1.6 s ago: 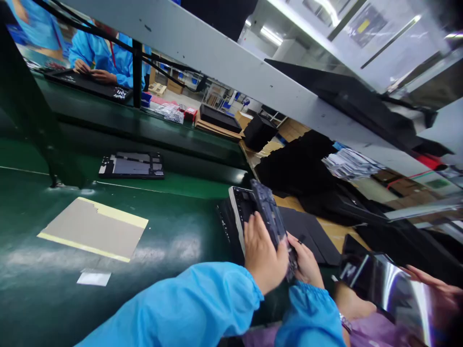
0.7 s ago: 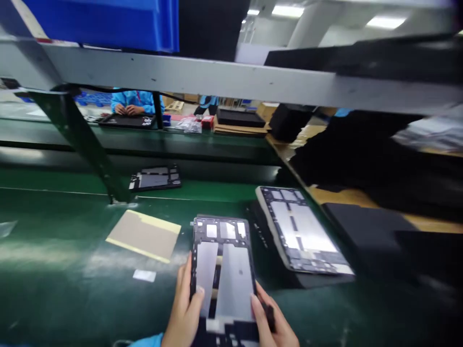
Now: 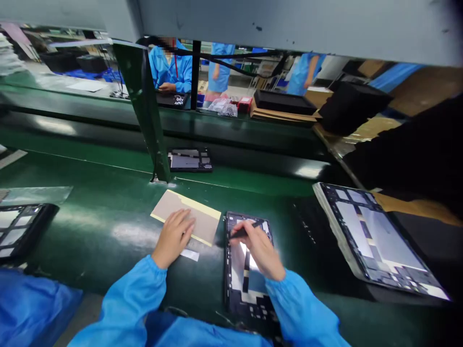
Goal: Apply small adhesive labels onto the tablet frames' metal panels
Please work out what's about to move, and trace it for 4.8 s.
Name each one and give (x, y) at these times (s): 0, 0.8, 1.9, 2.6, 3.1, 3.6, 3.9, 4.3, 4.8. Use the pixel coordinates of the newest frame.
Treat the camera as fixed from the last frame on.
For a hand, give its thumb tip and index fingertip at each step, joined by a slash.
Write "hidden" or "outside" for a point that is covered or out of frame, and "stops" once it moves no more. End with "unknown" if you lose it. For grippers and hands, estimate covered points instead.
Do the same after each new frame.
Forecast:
black tablet frame with metal panels: (250, 268) (250, 268) (250, 268) (250, 268) (252, 250) (252, 243) stops
black tweezers: (245, 230) (192, 189) (192, 194) (252, 240) (280, 286) (281, 281) (280, 282) (286, 277) (244, 214)
left hand: (189, 228)/(194, 223) (183, 225)/(188, 218) (186, 228)/(182, 212) (196, 236)/(194, 229) (245, 298)/(247, 273) (246, 286)/(246, 266) (245, 286)/(246, 265) (251, 291)/(251, 281) (211, 252)/(213, 242)
right hand: (246, 222)/(236, 232) (184, 190)/(190, 190) (182, 198)/(189, 193) (239, 245)/(241, 241) (270, 295)/(271, 289) (270, 289)/(270, 284) (269, 289)/(268, 287) (277, 286)/(277, 282) (231, 216)/(234, 213)

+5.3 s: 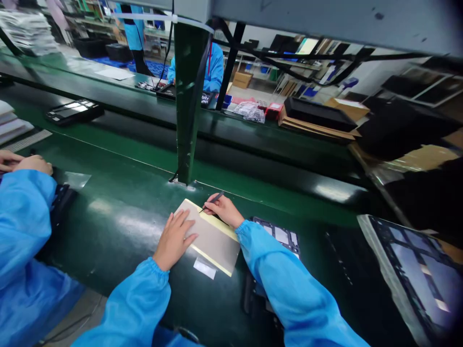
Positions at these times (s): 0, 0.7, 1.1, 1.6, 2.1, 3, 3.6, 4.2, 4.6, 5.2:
black tablet frame with metal panels: (273, 260) (273, 260) (273, 264) (276, 265) (275, 264) (278, 265) (282, 266) (283, 265) (284, 267) (286, 268)
black tweezers: (211, 202) (321, 292) (333, 334) (336, 335) (327, 330) (327, 326) (352, 330) (346, 346) (350, 341) outside
left hand: (194, 234)/(195, 223) (220, 255)/(222, 251) (287, 330)/(290, 323) (287, 327)/(289, 321) (286, 327)/(290, 320) (289, 327)/(288, 326) (289, 335)/(303, 330) (284, 325)/(292, 320) stops
right hand: (204, 204)/(209, 202) (306, 295)/(304, 288) (320, 341)/(315, 333) (324, 343)/(317, 337) (320, 341)/(310, 333) (317, 337)/(306, 324) (339, 333)/(332, 325) outside/(328, 346) (333, 343)/(328, 340) outside

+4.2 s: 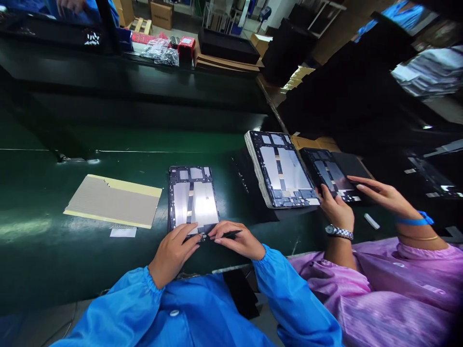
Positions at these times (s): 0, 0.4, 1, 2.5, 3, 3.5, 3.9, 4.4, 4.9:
black tweezers: (226, 234) (229, 229) (228, 237) (224, 232) (226, 229) (225, 243) (166, 237) (161, 257) (171, 256)
small white label strip: (123, 231) (123, 231) (123, 231) (123, 231) (123, 231) (123, 231) (125, 240) (130, 252) (137, 246)
left hand: (195, 243)/(201, 236) (194, 242)/(201, 236) (194, 242)/(202, 235) (199, 249)/(204, 243) (203, 250)/(205, 243) (179, 259)/(182, 246) (116, 238)/(121, 240) (132, 252)/(127, 240) (131, 250)/(130, 247)
right hand: (217, 242)/(216, 241) (219, 236)/(218, 236) (217, 242)/(215, 243) (214, 240)/(211, 237) (215, 235)/(212, 233) (212, 238)/(211, 231) (151, 238)/(150, 236) (149, 258)/(135, 259) (161, 257)/(154, 256)

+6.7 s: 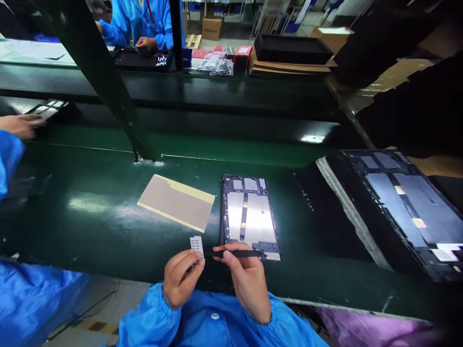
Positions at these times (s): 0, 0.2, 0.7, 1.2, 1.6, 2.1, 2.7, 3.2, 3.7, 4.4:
black tweezers: (237, 254) (238, 253) (238, 253) (244, 257) (296, 268) (293, 266) (291, 266) (289, 265) (288, 265) (311, 260)
small white label strip: (197, 247) (197, 247) (197, 246) (196, 246) (178, 242) stops
left hand: (196, 262)/(203, 262) (197, 263)/(205, 262) (198, 261)/(205, 262) (193, 261)/(201, 260) (235, 266)/(240, 259) (247, 256)/(250, 259) (247, 258)/(251, 256) (248, 258)/(252, 258) (252, 262)/(255, 258) (255, 266)/(258, 259)
right hand: (225, 252)/(225, 248) (225, 253)/(226, 248) (226, 253)/(226, 249) (236, 256)/(236, 254) (279, 261)/(279, 260) (275, 258)/(272, 258) (273, 258)/(271, 258) (273, 258)/(270, 258) (272, 258)/(270, 258) (304, 256)/(297, 251)

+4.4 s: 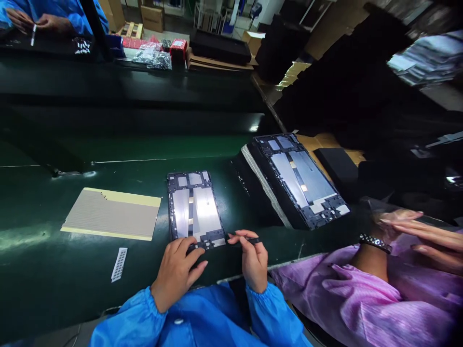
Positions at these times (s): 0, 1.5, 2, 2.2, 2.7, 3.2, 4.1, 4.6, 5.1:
black tweezers: (246, 239) (229, 268) (224, 278) (221, 279) (229, 261) (234, 262) (233, 255) (229, 246) (228, 247)
left hand: (202, 261)/(205, 253) (190, 255)/(196, 246) (190, 254)/(197, 246) (190, 254)/(196, 246) (189, 254)/(197, 246) (190, 253)/(196, 246) (190, 260)/(198, 253) stops
right hand: (241, 237)/(236, 234) (214, 263)/(211, 259) (213, 267)/(204, 261) (211, 266)/(203, 260) (213, 258)/(208, 256) (217, 258)/(213, 257) (215, 255)/(213, 254) (212, 251)/(212, 251) (212, 250)/(211, 251)

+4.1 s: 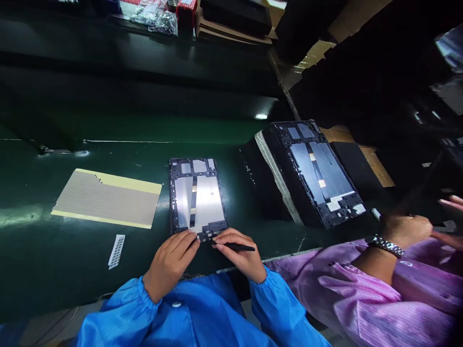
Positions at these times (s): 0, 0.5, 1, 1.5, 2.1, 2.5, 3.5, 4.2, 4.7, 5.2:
black tablet frame with metal panels: (197, 198) (197, 198) (196, 197) (196, 197) (195, 197) (196, 198) (188, 129) (163, 120) stops
black tablet frame with metal panels: (318, 171) (318, 171) (318, 171) (318, 171) (318, 171) (318, 171) (318, 171) (305, 169) (328, 186) (190, 226)
black tweezers: (236, 247) (232, 238) (232, 239) (232, 239) (231, 238) (249, 233) (181, 138) (346, 174) (387, 216) (244, 221)
left hand: (191, 250)/(199, 243) (191, 251)/(200, 243) (191, 249)/(200, 243) (191, 250)/(201, 243) (192, 250)/(203, 243) (190, 248)/(203, 241) (187, 96)/(179, 91) unknown
right hand: (217, 246)/(215, 245) (214, 242)/(214, 242) (214, 241)/(214, 242) (214, 242)/(213, 241) (213, 241)/(212, 241) (233, 232)/(232, 232) (169, 128)/(166, 138) (337, 170)/(325, 181) (355, 206)/(334, 194) (229, 218)/(228, 215)

